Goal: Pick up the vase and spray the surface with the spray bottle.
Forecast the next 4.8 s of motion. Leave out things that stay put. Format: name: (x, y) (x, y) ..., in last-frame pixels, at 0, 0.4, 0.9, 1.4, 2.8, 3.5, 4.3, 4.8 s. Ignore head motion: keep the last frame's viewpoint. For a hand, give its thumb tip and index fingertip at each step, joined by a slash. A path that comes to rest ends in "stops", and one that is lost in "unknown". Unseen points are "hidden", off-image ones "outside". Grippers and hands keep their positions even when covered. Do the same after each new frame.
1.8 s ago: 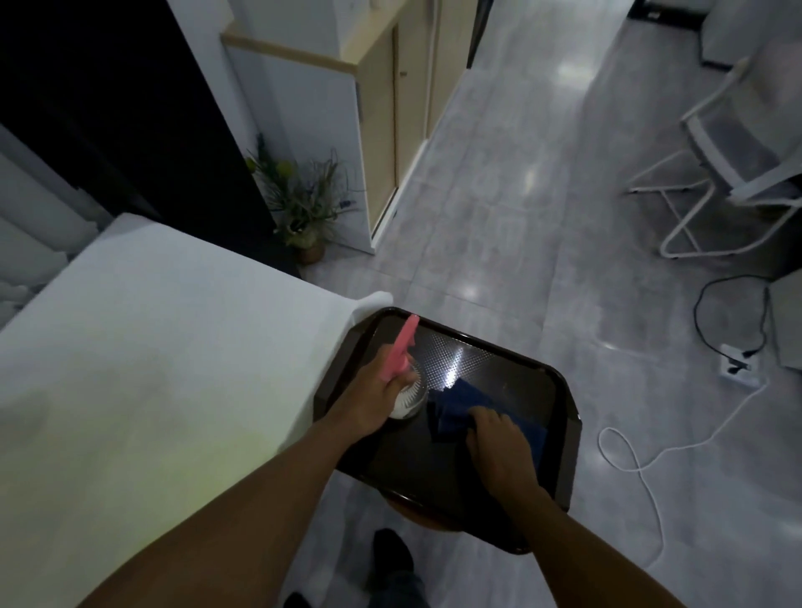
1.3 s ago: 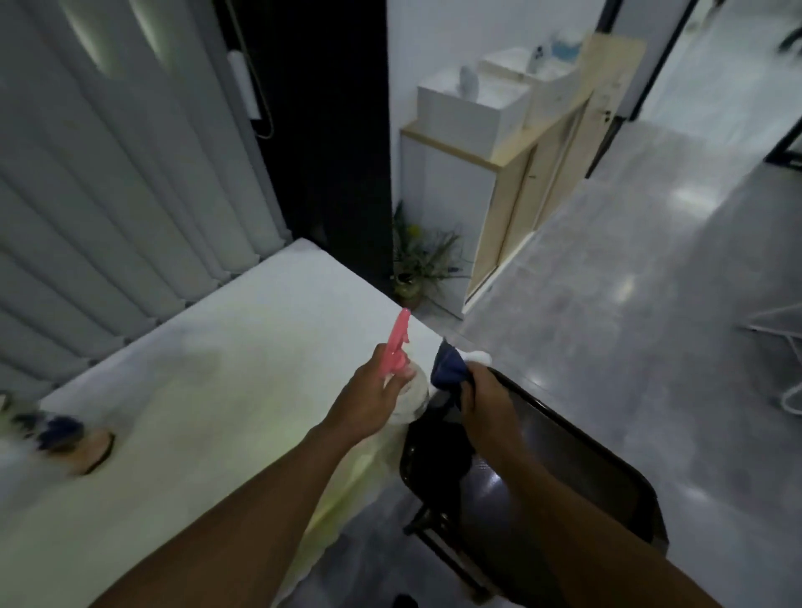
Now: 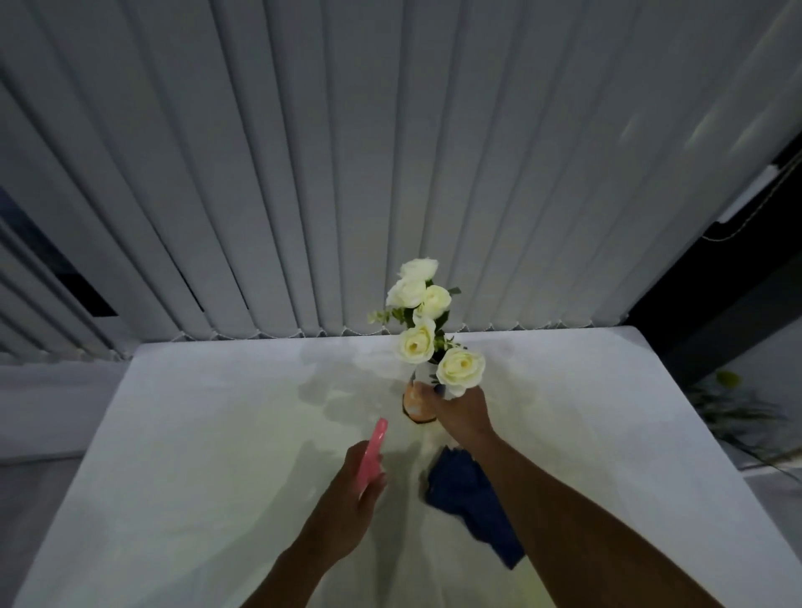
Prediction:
clear spray bottle with pink trigger: (371, 483) (381, 468) (415, 419) (419, 394) (394, 376) (423, 420) (330, 427) (329, 437)
blue and white vase with white roses: (424, 379) (430, 372) (495, 269) (503, 228) (471, 218) (440, 233) (431, 371) (426, 372)
left hand: (386, 473)/(387, 434) (395, 449)/(391, 410) (433, 359)/(437, 347) (440, 317)/(441, 323) (420, 272)/(419, 315) (427, 349)/(429, 374) (350, 384)/(352, 367) (342, 412)/(332, 386)
right hand: (420, 391)/(433, 375) (423, 368)/(439, 360) (480, 242)/(495, 221) (483, 189)/(500, 176) (447, 166)/(470, 167) (417, 178)/(444, 182) (434, 354)/(446, 353) (424, 373)/(435, 364)

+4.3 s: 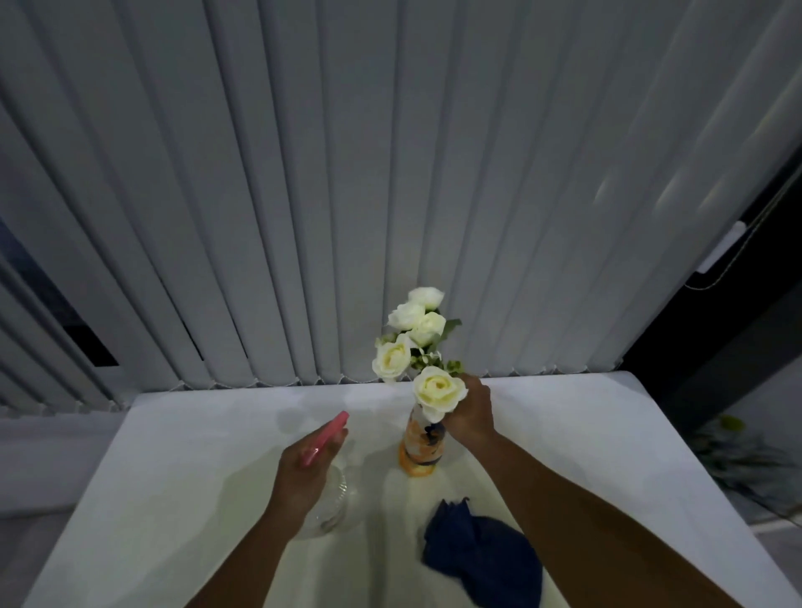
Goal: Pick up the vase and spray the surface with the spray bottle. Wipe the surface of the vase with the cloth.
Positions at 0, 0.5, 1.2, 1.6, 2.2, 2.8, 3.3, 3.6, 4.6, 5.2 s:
clear spray bottle with pink trigger: (323, 483) (324, 489) (343, 483) stops
dark blue cloth: (482, 554) (482, 554) (503, 549) (508, 533) (596, 309) (579, 344) (601, 273) (594, 355) (629, 276) (596, 374)
blue and white vase with white roses: (424, 424) (419, 426) (421, 426) (433, 427) (452, 350) (432, 276) (451, 256) (457, 267) (482, 256) (465, 252)
left hand: (344, 437)/(347, 418) (336, 465)/(326, 438) (449, 447)/(427, 424) (449, 443)/(423, 413) (461, 294)/(447, 289) (448, 195)/(428, 221) (477, 178)/(452, 198) (472, 173)/(449, 199) (505, 167)/(493, 181) (499, 189)/(465, 200)
right hand: (429, 404)/(440, 402) (419, 423)/(430, 414) (448, 566)/(460, 530) (465, 539)/(463, 532) (527, 290)/(522, 290) (456, 370)/(443, 333) (453, 324)/(443, 276) (471, 373)/(452, 340) (511, 220)/(489, 198) (495, 301)/(476, 288)

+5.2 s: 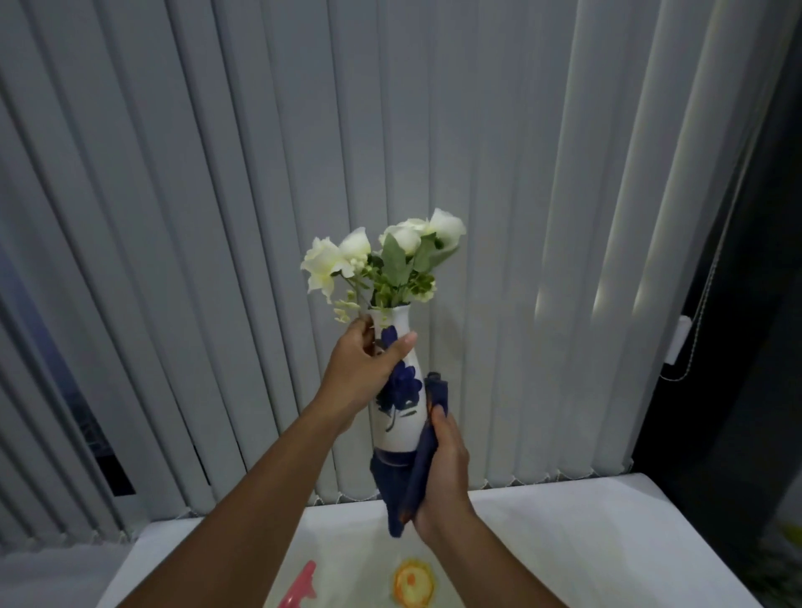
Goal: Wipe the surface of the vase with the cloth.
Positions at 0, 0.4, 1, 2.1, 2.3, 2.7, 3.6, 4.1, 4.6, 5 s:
dark blue cloth: (414, 464) (410, 422) (391, 496) (412, 449) (417, 383) (401, 474) (401, 419) (409, 469) (404, 473) (412, 403)
blue and white vase with white roses: (396, 374) (388, 379) (397, 378) (393, 376) (397, 374) (394, 359) (378, 368) (379, 373) (386, 380) (386, 393)
left hand: (412, 327)/(396, 334) (408, 328)/(402, 337) (398, 328)/(399, 326) (400, 317)/(400, 331) (409, 315)/(410, 325) (393, 301)/(400, 309) (387, 313)/(373, 355) (374, 319)/(380, 329) (391, 321)/(384, 342) (397, 328)/(389, 353)
right hand: (433, 411)/(417, 401) (413, 383)/(406, 356) (421, 415)/(393, 432) (398, 485)/(389, 447) (410, 394)/(415, 351) (417, 376)/(385, 388) (400, 399)/(400, 375) (415, 385)/(391, 403) (423, 412)/(412, 404) (405, 371)/(399, 342)

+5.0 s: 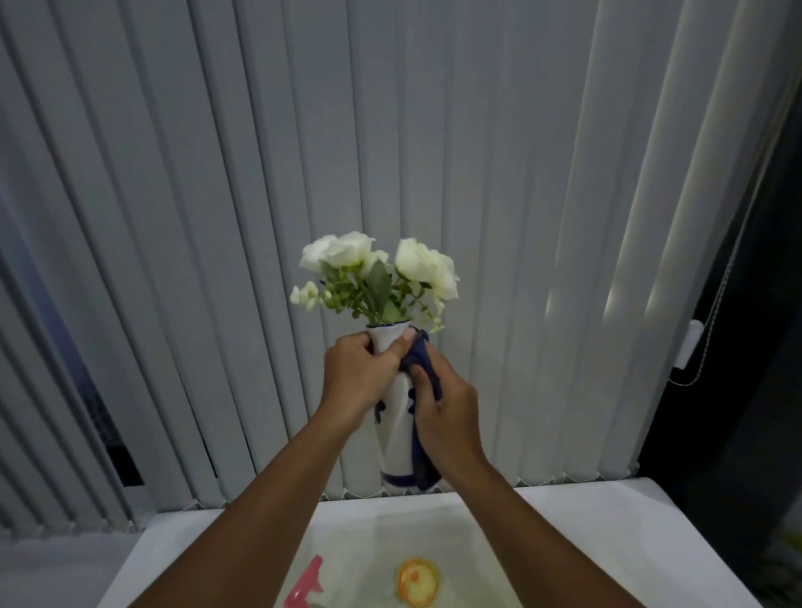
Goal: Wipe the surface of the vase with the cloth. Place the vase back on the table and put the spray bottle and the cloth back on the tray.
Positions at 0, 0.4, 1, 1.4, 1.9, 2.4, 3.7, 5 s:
clear spray bottle with pink trigger: (306, 590) (306, 590) (306, 590) (306, 590) (306, 590) (306, 590) outside outside
dark blue cloth: (424, 401) (407, 452) (435, 496) (445, 502) (468, 552) outside outside hidden
blue and white vase with white roses: (396, 391) (390, 378) (414, 390) (411, 416) (414, 485) (421, 538) (418, 545) hidden
left hand: (410, 326)/(401, 351) (396, 315)/(384, 341) (428, 326)/(417, 344) (433, 372)/(418, 377) (435, 451)/(410, 446) (440, 506)/(412, 501) outside/(315, 605) outside
right hand: (417, 369)/(412, 340) (381, 496)/(369, 466) (411, 389)/(399, 411) (433, 428)/(417, 441) (464, 516)/(454, 513) (479, 568)/(480, 572) outside outside

